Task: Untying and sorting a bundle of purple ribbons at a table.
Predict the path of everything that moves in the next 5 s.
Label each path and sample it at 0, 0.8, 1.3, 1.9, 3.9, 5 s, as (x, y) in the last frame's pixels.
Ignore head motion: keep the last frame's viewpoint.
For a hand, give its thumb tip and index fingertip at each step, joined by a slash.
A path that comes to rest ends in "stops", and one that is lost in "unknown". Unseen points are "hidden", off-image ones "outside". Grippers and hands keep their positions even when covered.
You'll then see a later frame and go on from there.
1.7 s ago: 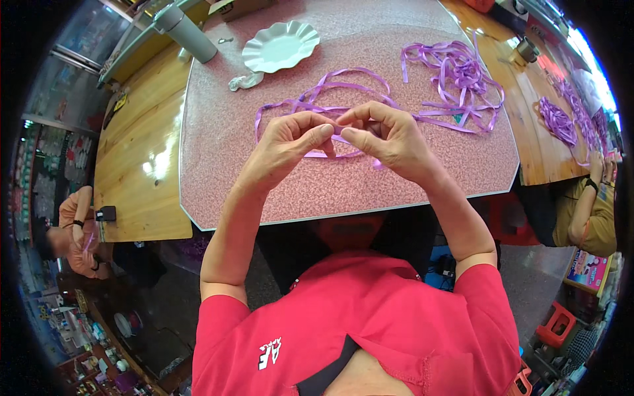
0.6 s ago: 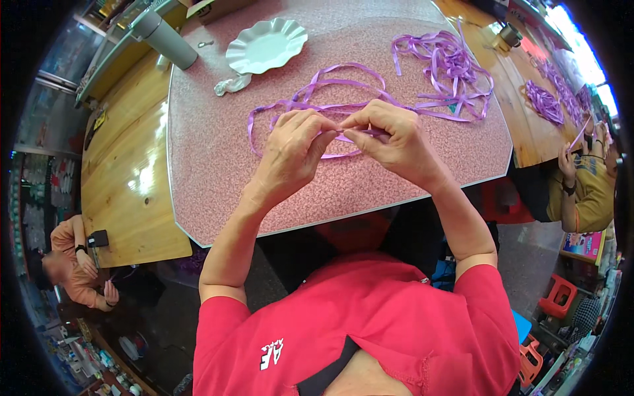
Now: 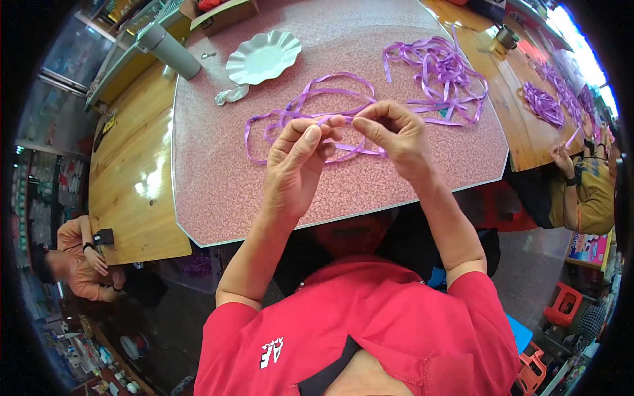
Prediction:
knotted purple ribbon: (348, 120) (342, 126) (333, 119) (335, 126) (339, 130) (336, 133)
left hand: (315, 132)/(324, 130) (335, 152)/(333, 147) (330, 136)/(327, 129) (324, 123)/(330, 123) (337, 150)/(336, 145) (327, 131)/(329, 133)
right hand: (357, 124)/(356, 119) (347, 128)/(344, 143) (339, 122)/(335, 125) (345, 136)/(343, 137) (348, 131)/(343, 136) (347, 138)/(345, 132)

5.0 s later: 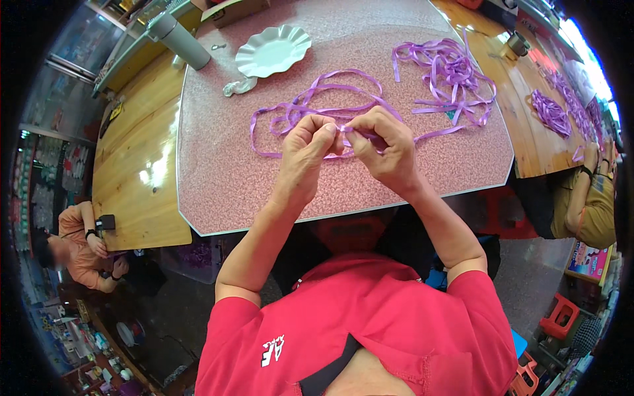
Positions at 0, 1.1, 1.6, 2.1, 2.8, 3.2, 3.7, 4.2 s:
knotted purple ribbon: (343, 129) (342, 127) (347, 121) (345, 117) (346, 112) (347, 116) (342, 113) (350, 109)
left hand: (334, 125)/(336, 128) (333, 120)/(339, 122) (343, 129)/(343, 123) (342, 125)/(341, 121) (341, 121)/(335, 114) (346, 126)/(341, 118) (332, 121)/(329, 117) (346, 123)/(341, 110)
right hand: (354, 134)/(351, 128) (352, 135)/(349, 127) (354, 129)/(354, 123) (350, 121)/(350, 121) (354, 118)/(349, 117) (355, 118)/(350, 121) (356, 110)/(351, 116) (359, 106)/(353, 108)

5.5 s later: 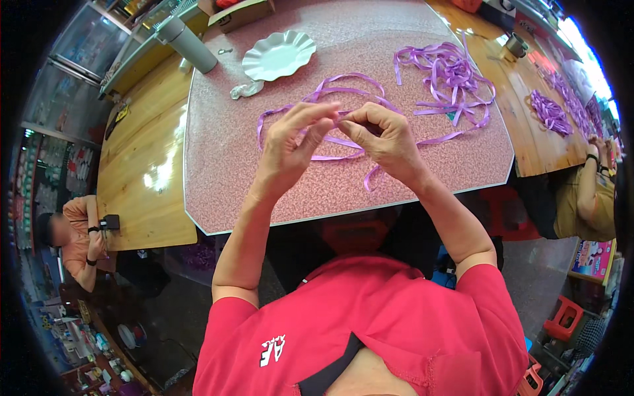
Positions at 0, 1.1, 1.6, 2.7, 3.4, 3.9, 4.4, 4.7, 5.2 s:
knotted purple ribbon: (339, 117) (349, 141) (348, 137) (359, 125) (357, 129) (355, 130) (356, 123) (355, 123) (361, 120)
left hand: (328, 121)/(333, 108) (341, 147)/(339, 143) (338, 132)/(342, 147) (355, 140)/(352, 134) (342, 125)/(349, 125) (345, 129)/(350, 128) (351, 125)/(352, 125) (348, 126)/(346, 126) (358, 126)/(351, 119)
right hand: (345, 127)/(343, 126) (359, 135)/(359, 128) (360, 136)/(358, 131) (362, 129)/(360, 136) (362, 133)/(364, 127) (362, 142)/(361, 130) (364, 125)/(364, 124) (359, 126)/(357, 126) (369, 120)/(364, 125)

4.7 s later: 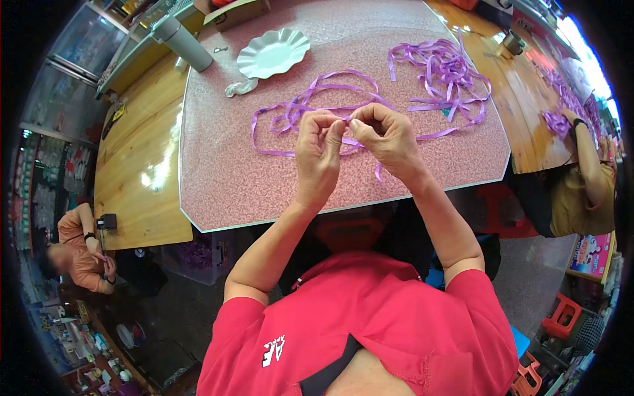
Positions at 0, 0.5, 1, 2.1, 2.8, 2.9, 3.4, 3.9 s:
knotted purple ribbon: (348, 120) (354, 116) (355, 118) (352, 118) (351, 121) (353, 122) (356, 127) (361, 132)
left hand: (341, 123)/(338, 123) (350, 122)/(343, 115) (348, 125)/(350, 116) (346, 126)/(340, 120) (347, 125)/(345, 122) (348, 125)/(346, 121) (349, 127)/(350, 128) (360, 139)/(355, 129)
right hand: (352, 123)/(350, 122) (361, 116)/(357, 121) (364, 113)/(359, 119) (360, 121)/(356, 117) (359, 129)/(358, 122) (360, 130)/(359, 123) (365, 131)/(363, 126) (370, 131)/(370, 131)

